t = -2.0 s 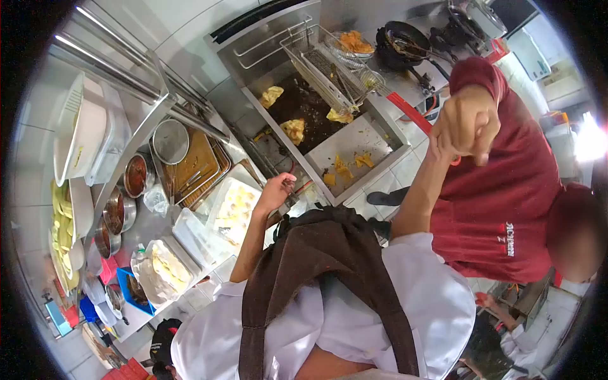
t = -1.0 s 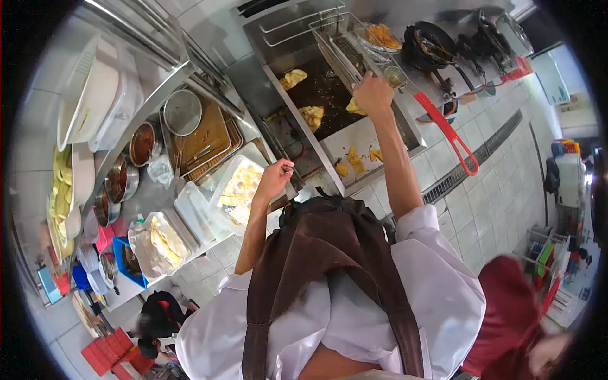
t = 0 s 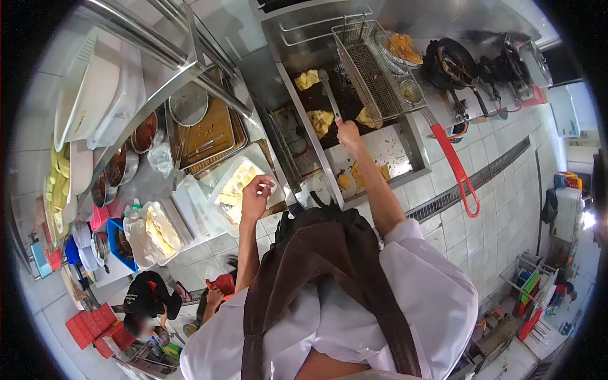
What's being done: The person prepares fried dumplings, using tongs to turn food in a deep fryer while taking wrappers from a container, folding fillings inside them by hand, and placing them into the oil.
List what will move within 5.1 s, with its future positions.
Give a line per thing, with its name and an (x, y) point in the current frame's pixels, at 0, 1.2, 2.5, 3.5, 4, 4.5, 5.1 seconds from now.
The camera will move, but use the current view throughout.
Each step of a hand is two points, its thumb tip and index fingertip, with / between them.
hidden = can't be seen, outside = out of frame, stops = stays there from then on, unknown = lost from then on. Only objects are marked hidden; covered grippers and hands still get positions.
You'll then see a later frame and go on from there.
metal tongs: (331, 95) (337, 97) (354, 121) (333, 113) (333, 93) (320, 117) (352, 135)
yellow dumpling: (307, 80) (321, 90) (349, 99) (313, 91) stops
left hand: (269, 188)/(271, 179) (272, 202)/(276, 192) (276, 201)/(279, 191) (269, 205)/(271, 195) (269, 209)/(271, 198) (270, 211)/(274, 199) (277, 207)/(280, 197)
right hand: (337, 118)/(339, 128) (342, 113)/(351, 115) (356, 129)/(353, 137) (345, 129)/(349, 138) (342, 113)/(344, 118) (337, 131)/(343, 127) (374, 147)/(384, 146)

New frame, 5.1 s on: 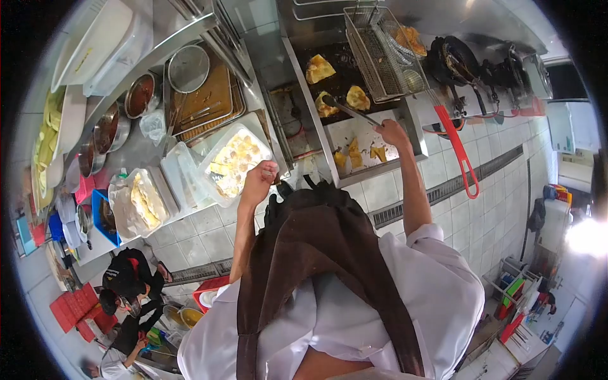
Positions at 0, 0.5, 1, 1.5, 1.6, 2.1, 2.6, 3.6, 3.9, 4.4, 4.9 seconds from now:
metal tongs: (353, 112) (359, 113) (355, 127) (379, 111) (376, 107) (400, 112) (369, 115) (393, 80) (397, 87) stops
yellow dumpling: (326, 104) (333, 106) (343, 103) (343, 103) (343, 103) (343, 103) (343, 103) hidden hidden hidden hidden
yellow dumpling: (357, 98) (357, 98) (357, 98) (357, 98) (357, 100) (370, 90) (355, 85) (323, 80) stops
left hand: (272, 176)/(275, 166) (282, 173)/(286, 162) (285, 172)/(290, 161) (288, 172)/(291, 162) (288, 171)/(291, 161) (289, 170)/(293, 160) (287, 169)/(291, 160) (236, 167)/(235, 158) (234, 165)/(236, 159) (231, 166)/(231, 163) (237, 172)/(234, 167)
right hand: (374, 126)/(383, 127) (382, 128)/(387, 131) (371, 146)/(377, 143) (393, 128)/(400, 134) (392, 126)/(398, 132) (404, 124)/(409, 125) (380, 141)/(389, 138) (399, 95)/(413, 97) (337, 104)/(343, 92) (243, 153)/(241, 150) (243, 153)/(239, 152)

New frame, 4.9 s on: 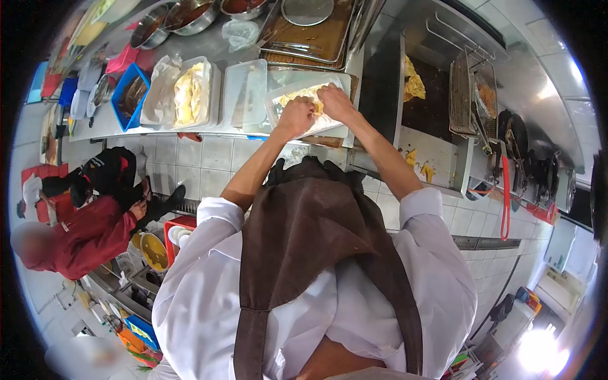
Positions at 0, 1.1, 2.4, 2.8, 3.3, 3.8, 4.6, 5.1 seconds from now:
metal tongs: (480, 128) (480, 128) (480, 128) (480, 128) (480, 128) (480, 128) (480, 128) (480, 115)
yellow dumpling: hidden hidden (322, 99) (323, 86) (322, 84) (374, 97) (440, 113) (440, 113)
left hand: (312, 115)/(311, 110) (318, 121)/(319, 114) (319, 95)/(321, 87) (304, 96)/(304, 87) (303, 95)/(311, 91) (294, 98)/(296, 94) (304, 108)/(305, 101) (306, 107)/(306, 101)
right hand: (327, 102)/(323, 100) (333, 106)/(333, 103) (326, 87)/(326, 80) (327, 81)/(332, 72) (324, 80)/(330, 69) (385, 91)/(387, 85) (492, 139)/(506, 141) (489, 133)/(495, 137)

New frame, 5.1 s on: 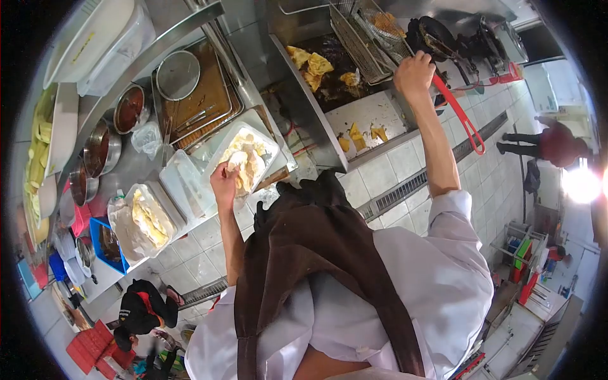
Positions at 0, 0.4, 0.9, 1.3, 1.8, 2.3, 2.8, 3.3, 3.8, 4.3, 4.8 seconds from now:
metal tongs: (384, 54) (389, 52) (335, 86) (336, 83) (345, 65) (336, 79) (344, 88) (334, 74) (348, 67) (319, 73) (326, 58)
yellow dumpling: (297, 56) (297, 56) (297, 56) (297, 56) (297, 56) (297, 56) (297, 56) (297, 56) (297, 56) (300, 55) (322, 41)
yellow dumpling: (319, 65) (319, 65) (319, 65) (328, 61) (344, 46) (331, 49) (331, 49) (319, 64) (335, 51) (344, 45) (344, 45)
left hand: (235, 167)/(232, 163) (236, 170)/(233, 163) (238, 172)/(234, 164) (239, 174)/(235, 165) stops
right hand: (402, 66)/(410, 64) (402, 73)/(408, 71) (348, 110)/(352, 118) (343, 101)/(346, 108) (347, 87)/(353, 86) (346, 99)/(353, 97) (363, 104)/(371, 99) (352, 91)/(359, 92) (356, 89)/(363, 89) (333, 90)/(337, 95) (341, 80)/(344, 76)

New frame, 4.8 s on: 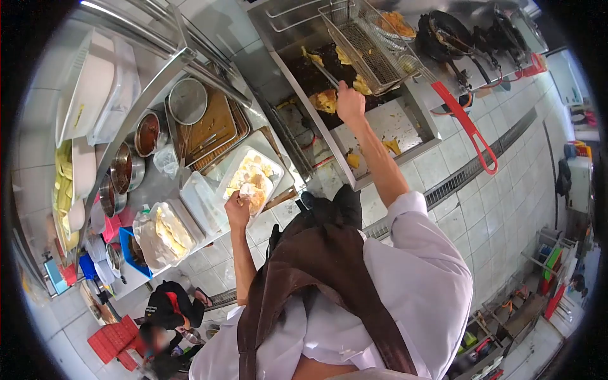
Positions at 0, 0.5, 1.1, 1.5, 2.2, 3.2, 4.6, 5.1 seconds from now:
metal tongs: (325, 72) (354, 98) (351, 97) (373, 114) (363, 103) (370, 109) (384, 110) (379, 100)
yellow dumpling: (324, 101) (324, 101) (323, 80) (301, 70) stops
yellow dumpling: (362, 85) (362, 85) (362, 85) (355, 96) (330, 86) (349, 95) (352, 88) (349, 89)
right hand: (342, 95)/(345, 90) (371, 112)/(378, 113) (372, 122)/(376, 116) (384, 135)/(389, 125) (382, 132)/(389, 125) (383, 134)/(386, 127) (390, 126)/(400, 127) (394, 121)/(398, 124)

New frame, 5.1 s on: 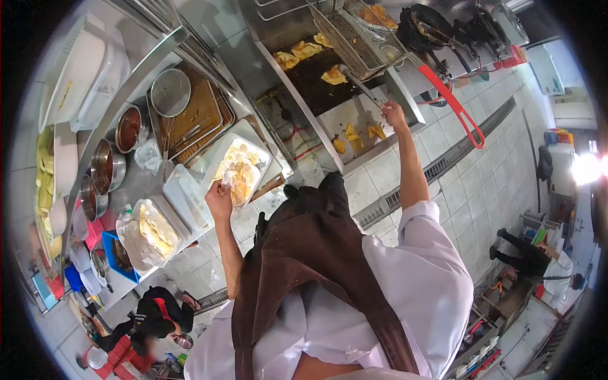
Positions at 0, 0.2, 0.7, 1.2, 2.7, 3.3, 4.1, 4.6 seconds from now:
metal tongs: (363, 87) (374, 93) (342, 89) (339, 85) (365, 55) stops
yellow dumpling: (334, 75) (329, 74) (311, 72) (325, 74) stops
yellow dumpling: hidden hidden hidden hidden (225, 184) (311, 81) (306, 85) (306, 85)
yellow dumpling: hidden hidden hidden hidden hidden hidden (255, 152) (317, 114)
left hand: (227, 186)/(224, 182) (227, 187)/(224, 182) (228, 186)/(225, 182) (223, 185)/(221, 181) (218, 186)/(217, 176) (241, 177)/(231, 165) (249, 152)/(247, 149) (310, 106)/(310, 107)
right hand: (379, 107)/(383, 110) (379, 107)/(385, 103) (359, 118)/(364, 111) (354, 111)/(354, 103) (234, 176)/(229, 169) (308, 95)/(313, 89) (262, 152)/(259, 147) (328, 112)/(326, 113)

